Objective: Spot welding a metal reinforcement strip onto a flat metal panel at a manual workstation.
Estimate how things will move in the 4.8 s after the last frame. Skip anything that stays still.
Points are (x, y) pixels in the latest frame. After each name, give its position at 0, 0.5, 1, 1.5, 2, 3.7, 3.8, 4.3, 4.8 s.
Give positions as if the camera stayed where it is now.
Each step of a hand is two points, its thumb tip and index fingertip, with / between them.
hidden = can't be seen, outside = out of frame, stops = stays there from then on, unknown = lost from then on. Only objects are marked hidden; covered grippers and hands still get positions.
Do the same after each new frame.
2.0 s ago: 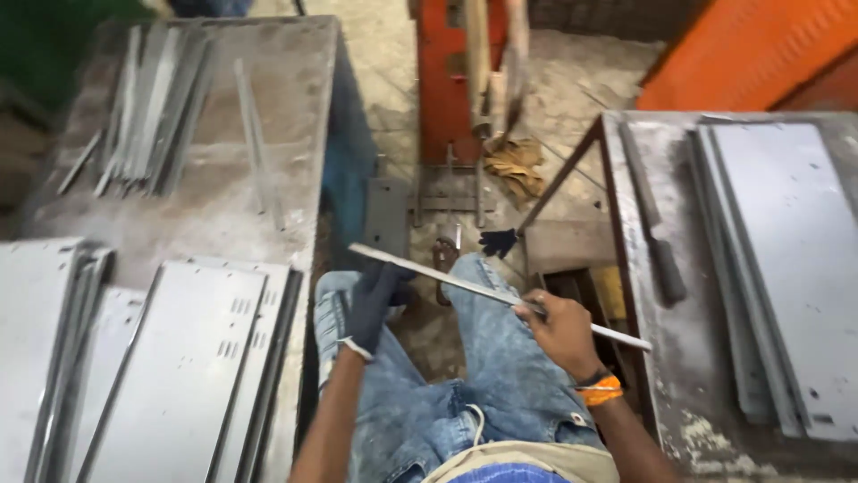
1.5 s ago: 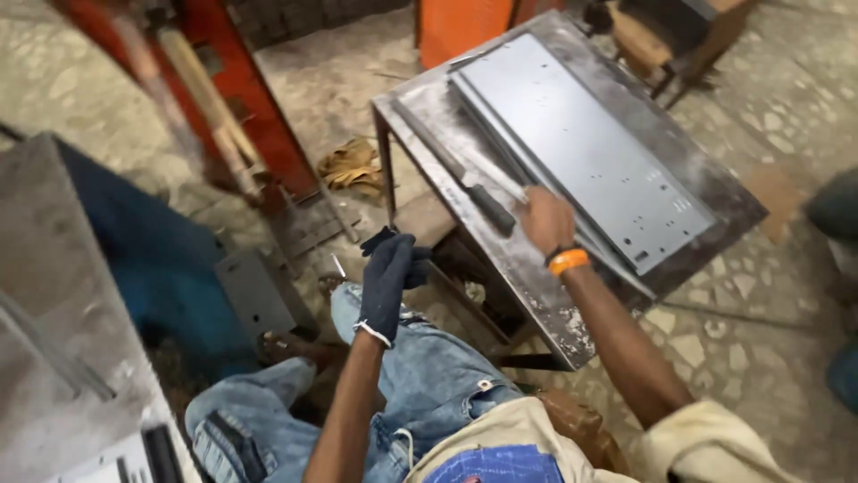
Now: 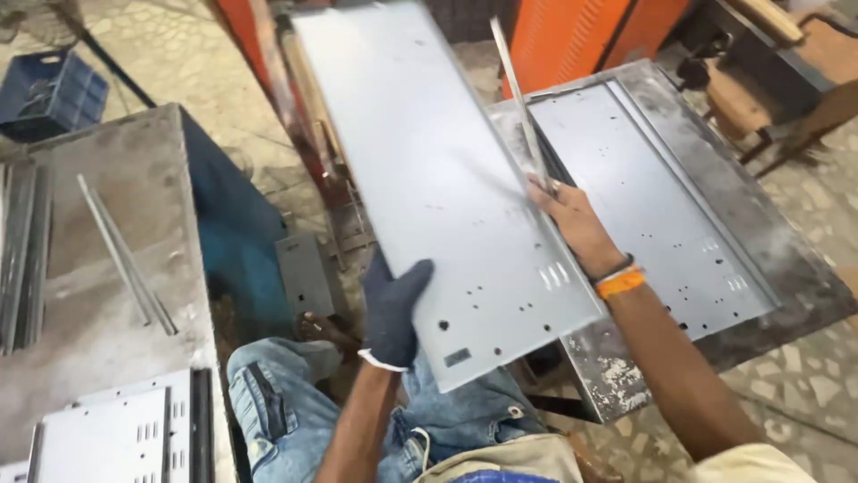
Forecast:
long metal spacer bar: (534, 154) (465, 154) (386, 131) (310, 123) (364, 115) (316, 124) (317, 126) (300, 134) (308, 125)
vented grey metal panel: (436, 195) (343, 228) (334, 209) (349, 207) (388, 200) (352, 208) (354, 212) (348, 215) (352, 202)
thin metal reinforcement strip: (134, 262) (134, 262) (134, 262) (134, 262) (134, 262) hidden (206, 242) (305, 149) (317, 138)
left hand: (426, 266)/(415, 233) (290, 300)/(286, 274) (167, 251)/(119, 183) (160, 204)/(149, 193) (78, 261)/(85, 267) unknown
right hand: (531, 190)/(519, 183) (477, 176)/(467, 178) (378, 144)/(370, 134) (337, 113)/(340, 101) (346, 118)/(363, 114) (324, 117)/(325, 109) (325, 117)/(325, 113) (327, 121)/(337, 118) (337, 120)/(333, 118)

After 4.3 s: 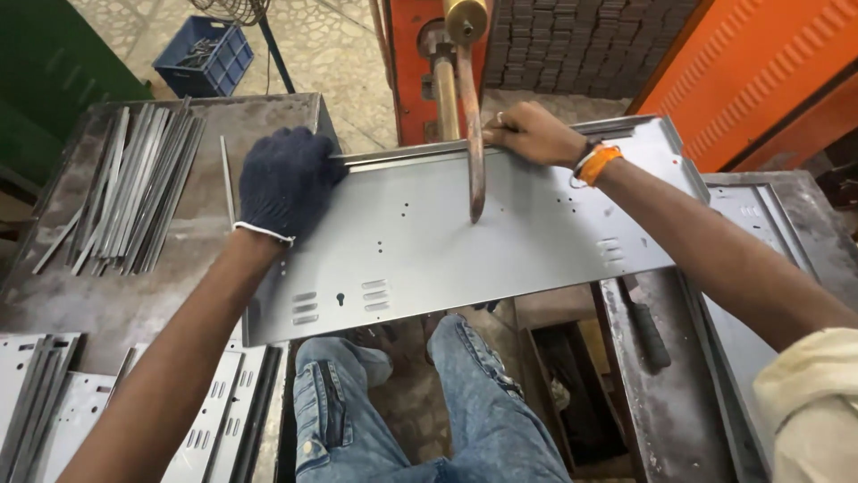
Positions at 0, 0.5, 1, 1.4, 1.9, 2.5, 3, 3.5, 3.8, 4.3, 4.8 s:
long metal spacer bar: (463, 145) (472, 138) (469, 134) (466, 135) (466, 136) (485, 185) (485, 196) (500, 207) (528, 194) (575, 205) (611, 192)
vented grey metal panel: (469, 231) (475, 220) (476, 215) (474, 216) (472, 217) (474, 281) (477, 290) (494, 302) (521, 287) (560, 296) (609, 285)
thin metal reinforcement strip: (449, 157) (463, 150) (469, 144) (466, 144) (463, 146) (485, 190) (484, 201) (498, 213) (523, 200) (559, 212) (601, 198)
left hand: (339, 166)/(325, 159) (298, 161)/(299, 154) (276, 141)/(292, 121) (280, 132)/(290, 120) (309, 158)/(311, 153) (305, 208)/(308, 197) (310, 223)/(306, 215) (321, 233)/(321, 221) (353, 216)/(348, 211) (392, 218)/(386, 217) (430, 172)/(432, 179)
right hand: (486, 138)/(492, 137) (496, 139)/(490, 136) (493, 138)/(495, 135) (495, 139)/(499, 139) (492, 138)/(501, 132) (507, 183)/(518, 182) (515, 197)/(528, 196) (521, 208)/(530, 202) (534, 202)/(565, 194) (571, 216)/(606, 219) (614, 194)/(653, 202)

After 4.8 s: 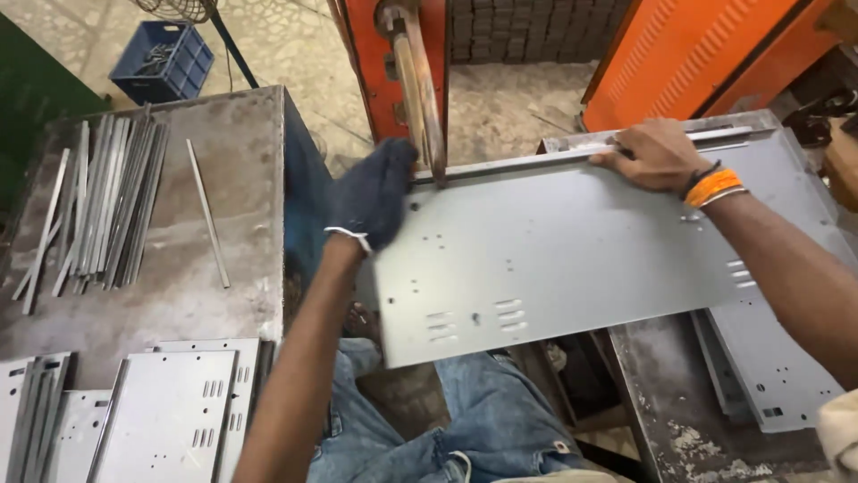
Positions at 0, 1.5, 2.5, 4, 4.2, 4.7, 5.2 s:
long metal spacer bar: (583, 156) (390, 189) (368, 191) (352, 302) (358, 315) (366, 328) (380, 333)
vented grey metal panel: (590, 248) (377, 292) (339, 302) (357, 388) (372, 399) (380, 414) (395, 406)
thin metal reinforcement strip: (576, 164) (395, 198) (381, 200) (369, 311) (392, 323) (391, 331) (406, 324)
left hand: (401, 152)/(405, 160) (387, 203)/(379, 187) (370, 199)/(357, 199) (368, 308)/(347, 309) (392, 323)/(376, 319) (398, 333)/(379, 324) (385, 345)/(383, 312)
right hand: (589, 159)/(629, 163) (473, 179)/(503, 186) (485, 181)/(492, 168) (497, 274)/(496, 234) (494, 303)/(494, 262) (492, 304)/(487, 280) (402, 336)/(394, 329)

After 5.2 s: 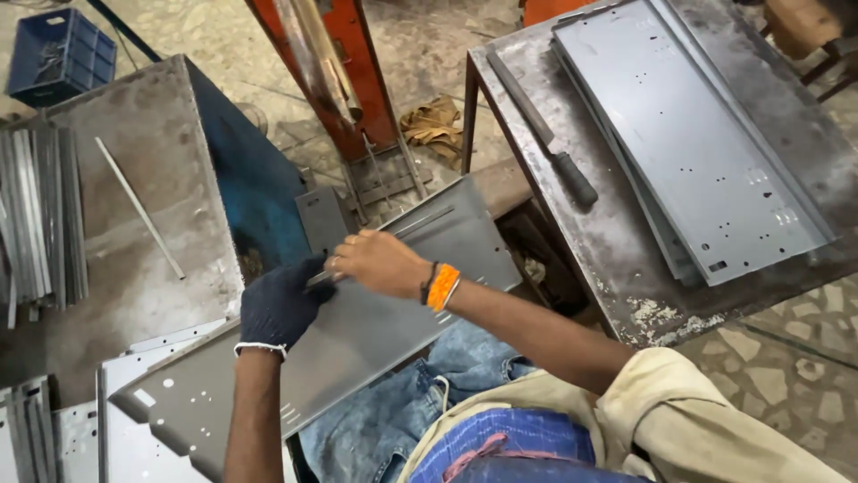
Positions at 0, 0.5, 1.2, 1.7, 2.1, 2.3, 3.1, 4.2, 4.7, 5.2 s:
long metal spacer bar: (322, 278) (539, 189) (409, 234) (364, 270) (363, 271) (485, 221) (661, 196) (499, 84) (531, 58) (335, 80)
vented grey metal panel: (342, 333) (323, 338) (264, 393) outside (177, 414) stops
thin metal reinforcement strip: (328, 252) (286, 278) (159, 379) outside (79, 420) stops
vented grey metal panel: (684, 134) (684, 134) (684, 134) (684, 134) (684, 134) (684, 134) (695, 126) (362, 128) (324, 139) (321, 120)
left hand: (332, 288)/(322, 258) (310, 285)/(296, 266) (193, 344)/(197, 344) outside (305, 281)/(322, 274) (434, 214)/(455, 214) (582, 228)/(585, 227) (378, 231)/(371, 203) (229, 200)/(216, 188) (222, 194)/(164, 114)
right hand: (345, 275)/(335, 271) (548, 191)/(549, 185) (418, 236)/(418, 224) (379, 269)/(379, 257) (390, 271)/(396, 255) (486, 234)/(490, 216) (636, 189)/(638, 177) (478, 122)/(473, 109) (527, 54)/(533, 48) (350, 74)/(352, 51)

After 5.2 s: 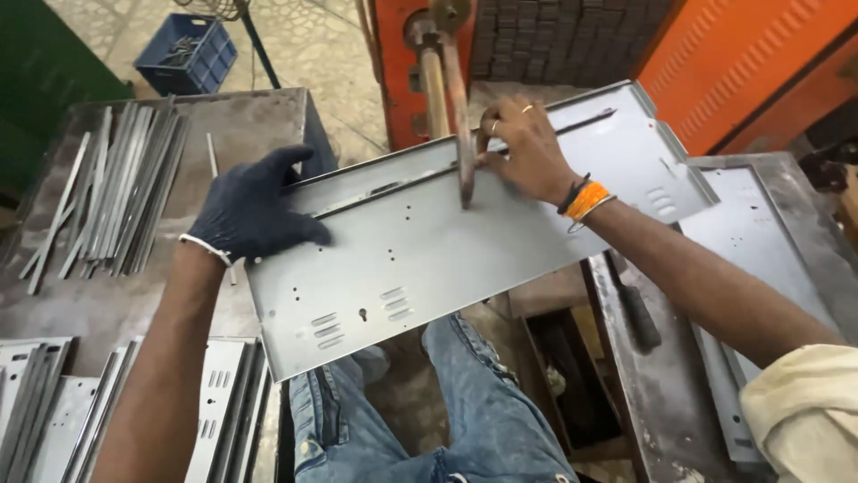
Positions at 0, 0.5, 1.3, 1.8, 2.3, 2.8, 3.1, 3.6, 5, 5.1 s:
long metal spacer bar: (463, 165) (474, 133) (516, 143) (519, 144) (524, 147) (497, 138) (474, 141) stops
vented grey metal panel: (476, 228) (458, 221) (477, 216) (482, 220) (486, 224) (476, 216) (467, 226) (473, 230) (474, 222) (475, 221)
thin metal reinforcement strip: (214, 168) (214, 168) (214, 168) (217, 230) (223, 241) (186, 154) (272, 236) (448, 166) (463, 151) (465, 150)
left hand: (331, 241)/(308, 155) (309, 168)/(306, 163) (267, 261)/(233, 244) (303, 286)/(282, 291) (273, 285)/(275, 284) (135, 314)/(145, 297) (98, 318)/(104, 304) (353, 185)/(347, 180) (282, 153)/(291, 127) (288, 155)/(294, 130)
right hand: (478, 164)/(488, 146) (490, 128)/(502, 126) (525, 152)/(539, 148) (528, 153)/(545, 152) (531, 156)/(544, 153) (516, 143)/(521, 138) (502, 140)/(505, 133) stops

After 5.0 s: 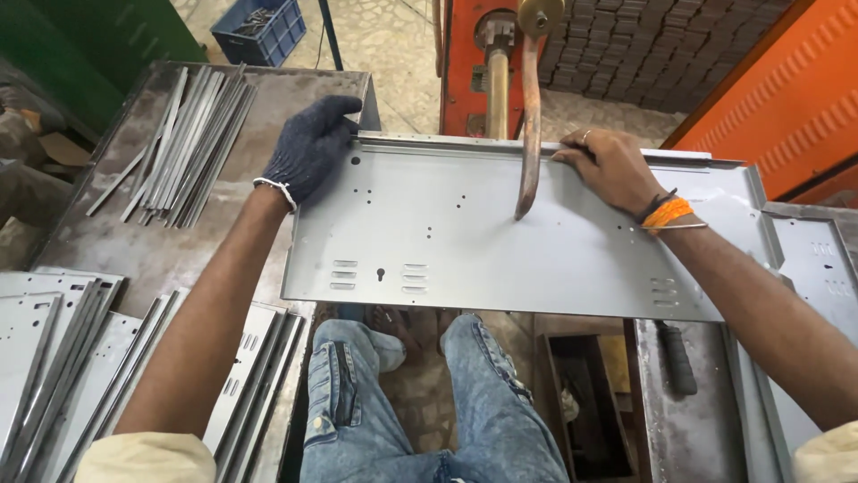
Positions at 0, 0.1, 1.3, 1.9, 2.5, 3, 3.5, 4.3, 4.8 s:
long metal spacer bar: (534, 146) (536, 145) (536, 152) (532, 150) (525, 197) (554, 204) (604, 213) (656, 219) (683, 215)
vented grey metal panel: (523, 228) (525, 227) (517, 248) (517, 243) (498, 290) (529, 300) (581, 307) (639, 318) (670, 312)
thin metal reinforcement strip: (523, 154) (525, 153) (530, 160) (525, 156) (520, 201) (550, 209) (592, 219) (644, 224) (672, 220)
left hand: (343, 130)/(355, 105) (349, 132)/(358, 109) (358, 148)/(357, 148) (355, 152)/(355, 145) (337, 198)/(328, 192) (366, 200)/(362, 188) (415, 204)/(415, 198) (469, 167)/(472, 186) (483, 152)/(500, 185)
right hand: (559, 155)/(563, 146) (561, 153)/(566, 147) (660, 166)/(657, 154) (676, 162)/(686, 159) (668, 213)/(666, 203) (626, 224)/(641, 217) (617, 217)/(630, 215) (662, 227)/(707, 241) (688, 221)/(728, 231)

